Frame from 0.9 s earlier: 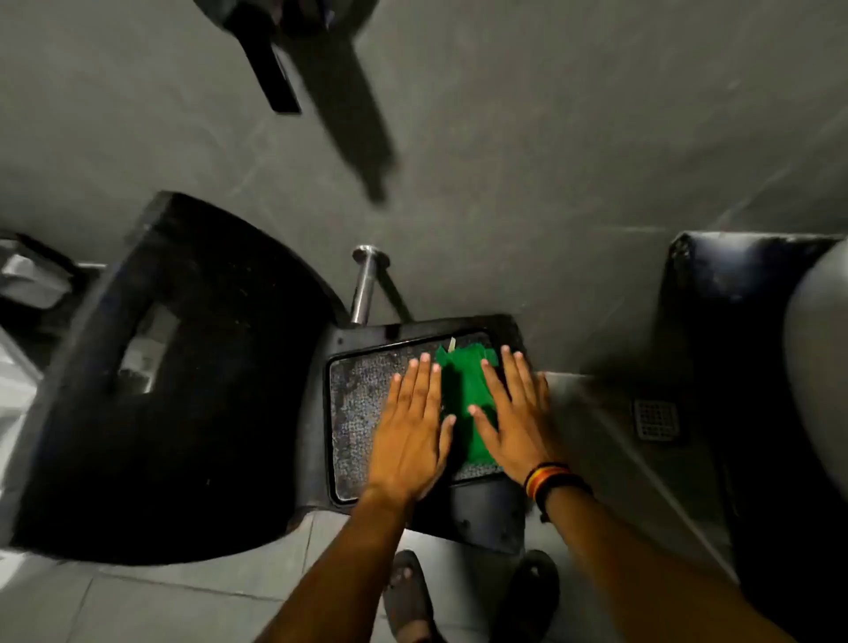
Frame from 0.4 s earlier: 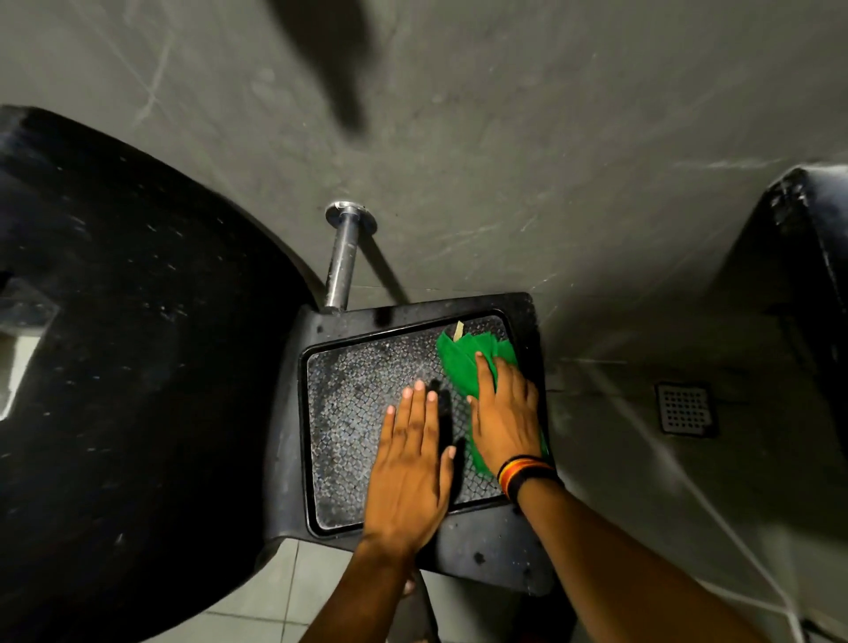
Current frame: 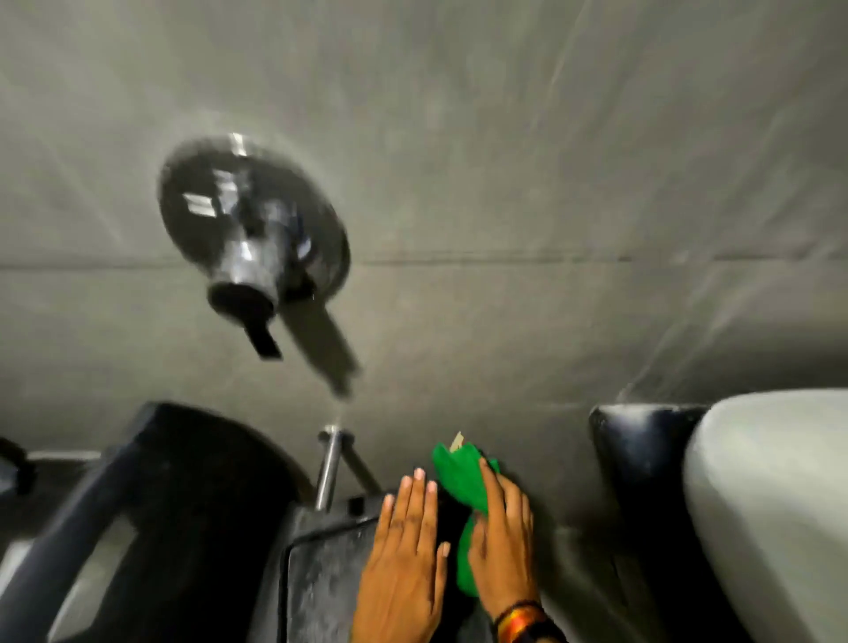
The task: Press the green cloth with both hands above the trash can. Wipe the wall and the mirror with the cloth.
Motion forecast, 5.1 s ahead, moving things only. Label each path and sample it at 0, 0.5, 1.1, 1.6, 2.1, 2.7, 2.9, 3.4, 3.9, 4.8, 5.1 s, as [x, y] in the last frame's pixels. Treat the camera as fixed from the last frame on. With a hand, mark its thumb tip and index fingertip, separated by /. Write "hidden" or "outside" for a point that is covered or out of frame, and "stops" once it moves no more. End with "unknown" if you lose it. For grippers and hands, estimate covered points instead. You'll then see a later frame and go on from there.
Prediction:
green cloth: [473, 504] hidden hidden outside hidden hidden hidden hidden hidden outside outside

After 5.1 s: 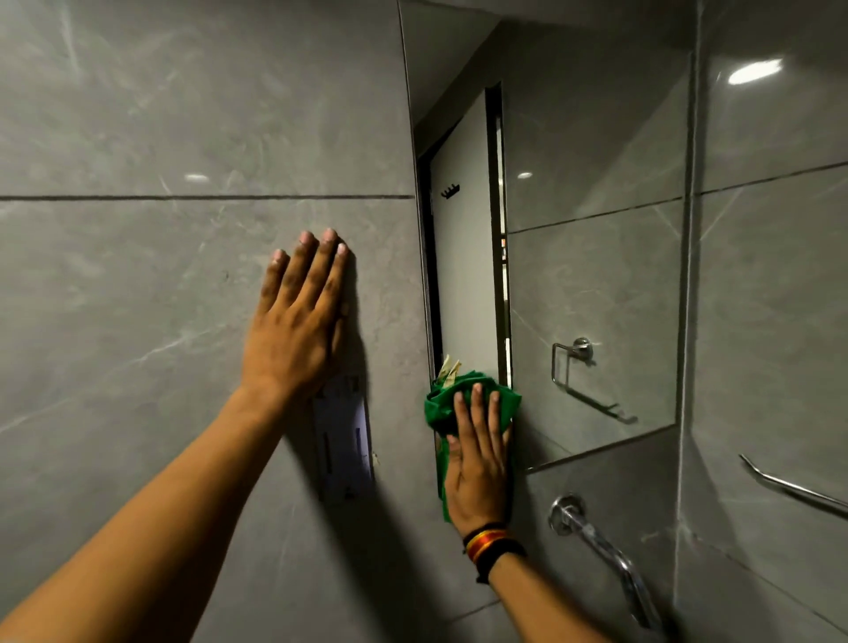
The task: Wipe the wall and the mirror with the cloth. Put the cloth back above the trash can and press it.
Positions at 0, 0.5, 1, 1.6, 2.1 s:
green cloth: [469, 427] [371, 267] [271, 519] outside outside
left hand: [341, 304]/[332, 243] [257, 331]/[231, 251] [164, 596]/[141, 519] outside outside
right hand: [454, 432]/[460, 393] [390, 301]/[355, 229] [287, 552]/[256, 489] outside outside

